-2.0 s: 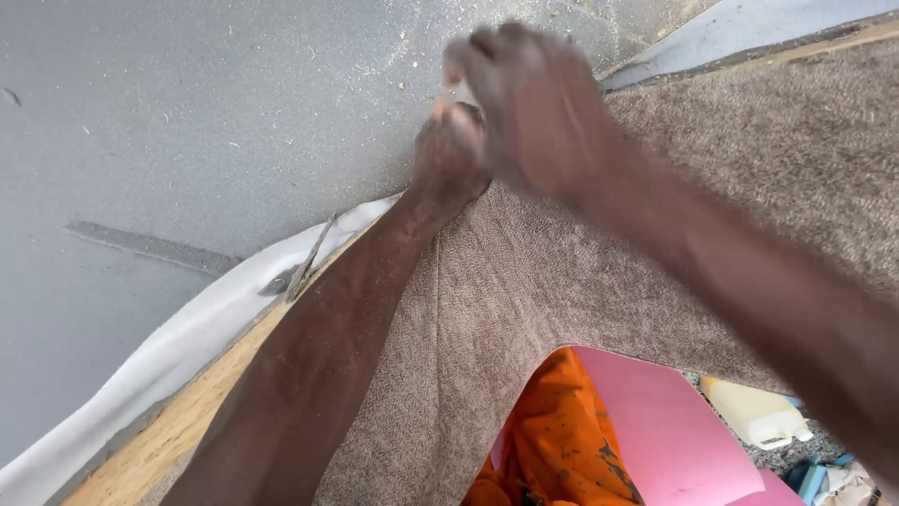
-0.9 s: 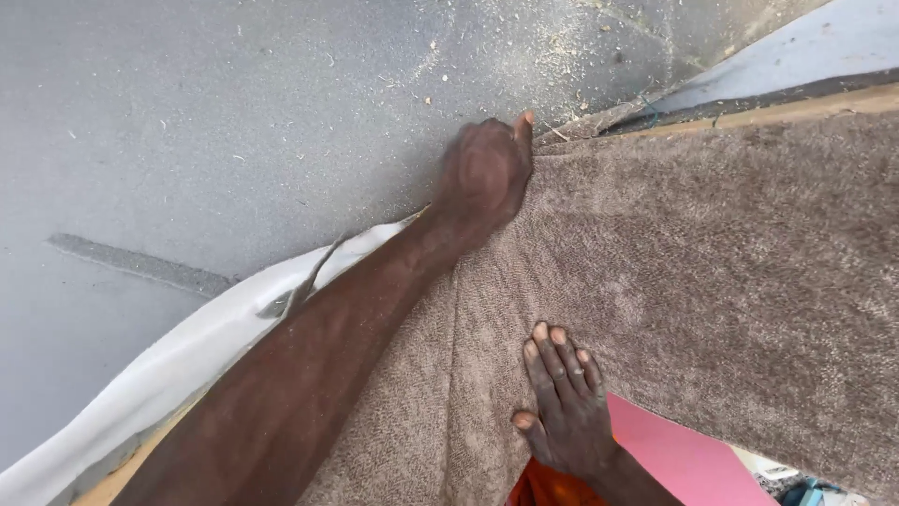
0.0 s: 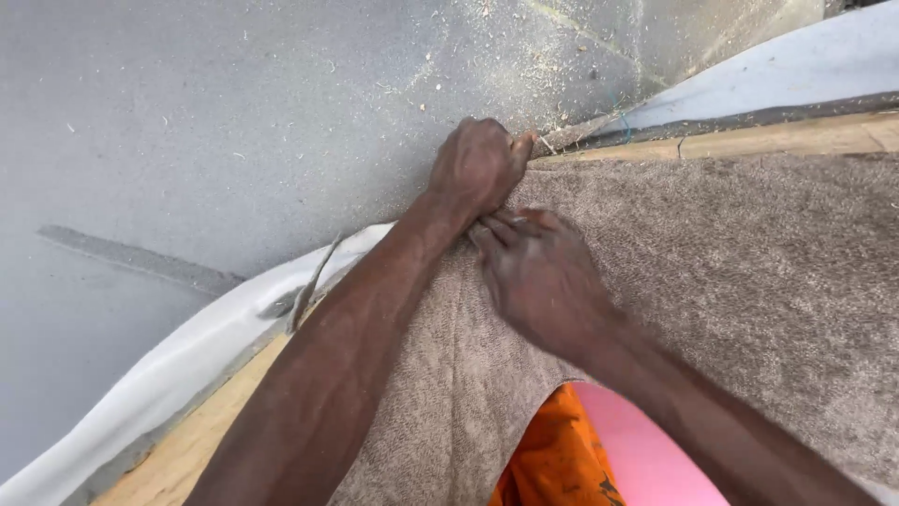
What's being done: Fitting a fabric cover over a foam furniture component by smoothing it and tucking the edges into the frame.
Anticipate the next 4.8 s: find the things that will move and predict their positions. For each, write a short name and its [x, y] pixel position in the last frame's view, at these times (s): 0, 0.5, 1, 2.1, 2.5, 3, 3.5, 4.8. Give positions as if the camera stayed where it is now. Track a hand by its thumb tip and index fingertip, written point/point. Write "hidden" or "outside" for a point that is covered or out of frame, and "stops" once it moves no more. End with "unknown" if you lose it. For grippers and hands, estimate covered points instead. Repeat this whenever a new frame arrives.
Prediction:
L-shaped sofa armrest with beige fabric cover: [492, 323] [521, 298] [511, 288] [547, 279] [542, 257] [553, 243] [554, 253] [540, 283]
left hand: [527, 135]/[506, 174] [527, 140]/[509, 172] [516, 142]/[506, 176] [509, 188]/[495, 189] [492, 159]/[487, 178] [501, 156]/[492, 160] [503, 173]/[491, 167] [496, 169]/[486, 188]
right hand: [491, 258]/[485, 247] [525, 218]/[553, 177] [520, 194]/[531, 174] [538, 168]/[535, 158] [526, 143]/[535, 140] [535, 151]/[531, 150] [541, 148]/[535, 152] [578, 458]/[594, 400]

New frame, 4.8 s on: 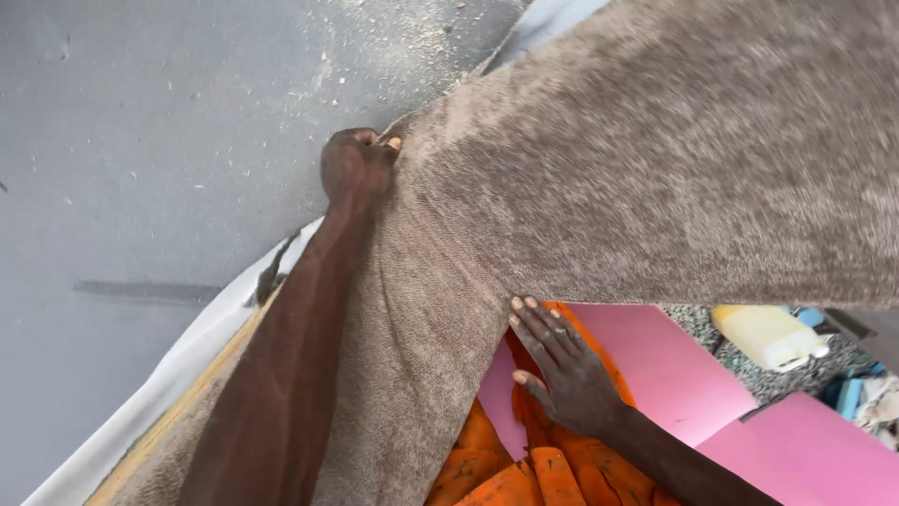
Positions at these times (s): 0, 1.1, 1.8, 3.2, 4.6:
L-shaped sofa armrest with beige fabric cover: [449, 232] [412, 222] [362, 271] [327, 52] [337, 121]
left hand: [398, 142]/[387, 162] [331, 86]/[332, 91] [242, 51]/outside outside unknown
right hand: [510, 370]/[510, 319] [562, 249]/[574, 228] [447, 274]/[527, 234] [548, 3]/[530, 14] outside

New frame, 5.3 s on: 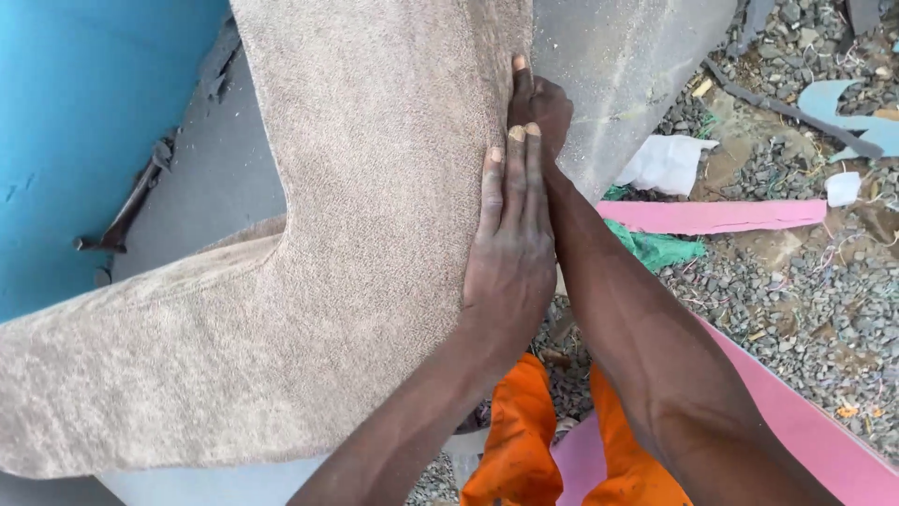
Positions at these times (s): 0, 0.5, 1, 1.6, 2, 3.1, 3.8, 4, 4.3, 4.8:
L-shaped sofa armrest with beige fabric cover: [365, 302] [352, 293] [316, 324] [374, 251] [342, 293] [311, 336] [279, 343] [282, 327] [359, 293] [273, 353]
left hand: [544, 223]/[546, 155] [480, 279]/[465, 207] [455, 317]/[450, 297] [469, 339]/[474, 333] [385, 372]/[394, 365] [325, 391]/[373, 359] [268, 445]/[309, 402] [262, 412]/[308, 377] [271, 404]/[314, 377] [256, 411]/[298, 390]
right hand: [519, 56]/[524, 108] [507, 64]/[521, 111] [296, 285]/[242, 201] [288, 503]/[220, 453] [316, 460]/[243, 468] [228, 485]/[143, 467] [294, 445]/[221, 458] [278, 430]/[235, 448] outside/[181, 498] [105, 422]/[84, 363]

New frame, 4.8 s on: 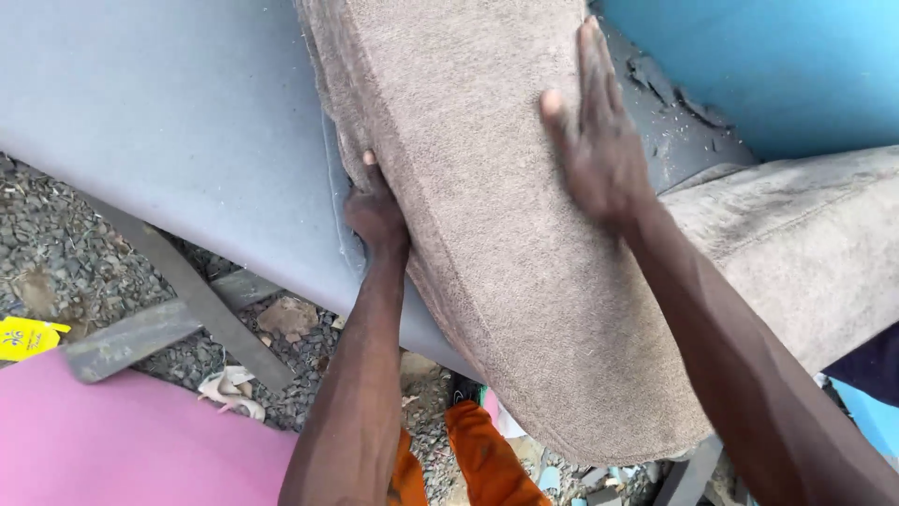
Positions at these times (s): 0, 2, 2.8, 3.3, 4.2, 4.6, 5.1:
L-shaped sofa armrest with beige fabric cover: [576, 281] [565, 288] [563, 254] [551, 242] [536, 172] [538, 164] [535, 181]
left hand: [371, 155]/[388, 200] [359, 183]/[361, 180] [366, 181]/[391, 218] [352, 142]/[375, 183] [312, 58]/[334, 73] [362, 100]/[336, 68] [327, 58]/[345, 121]
right hand: [550, 103]/[579, 37] [477, 178]/[548, 98] [398, 240]/[364, 174] [356, 239]/[338, 183] [337, 105]/outside [313, 114]/[324, 96] outside

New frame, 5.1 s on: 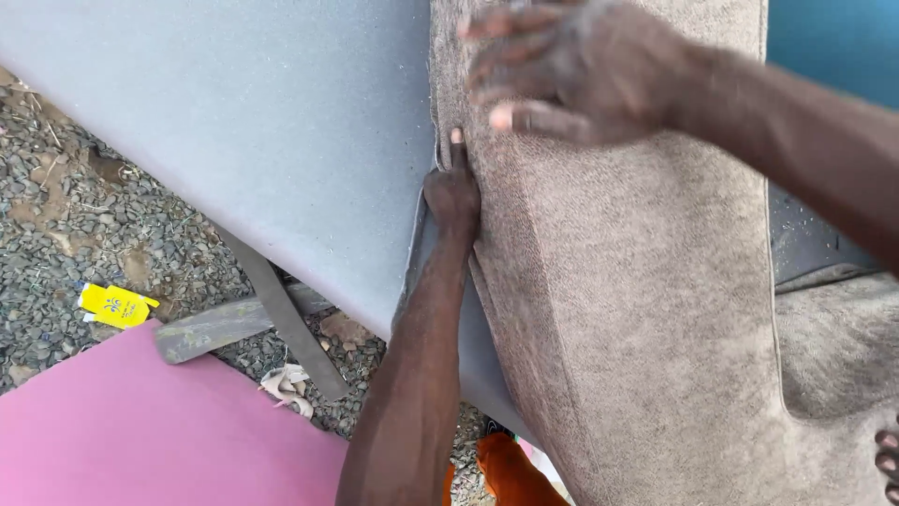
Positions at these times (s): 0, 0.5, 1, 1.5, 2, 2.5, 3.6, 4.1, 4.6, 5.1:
L-shaped sofa armrest with beige fabric cover: [653, 295] [626, 204] [629, 223] outside outside outside [739, 98] [658, 199] [620, 291] [843, 484]
left hand: [460, 135]/[462, 192] [451, 87]/[457, 123] [454, 84]/[456, 139] outside outside outside outside outside [853, 444]/[826, 408] outside/[531, 478]
right hand: [500, 124]/[475, 103] outside outside outside outside outside outside/[687, 11] [635, 24]/[652, 43] outside [747, 359]/[826, 229]

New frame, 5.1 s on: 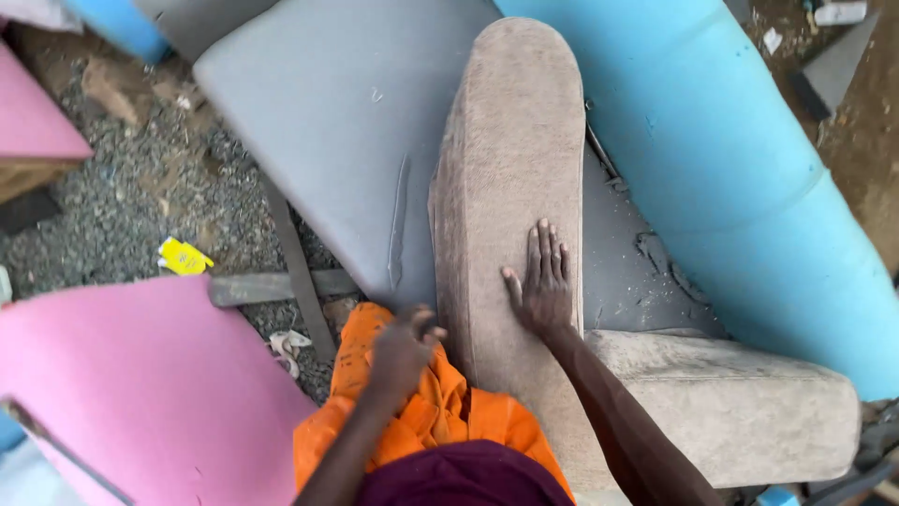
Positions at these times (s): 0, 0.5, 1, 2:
L-shaped sofa armrest with beige fabric cover: [534, 323] [522, 387] [518, 397] outside
left hand: [439, 335]/[429, 325] outside outside outside
right hand: [507, 272]/[534, 230] [473, 334]/[510, 294] [456, 375]/[489, 331] outside/[214, 444]

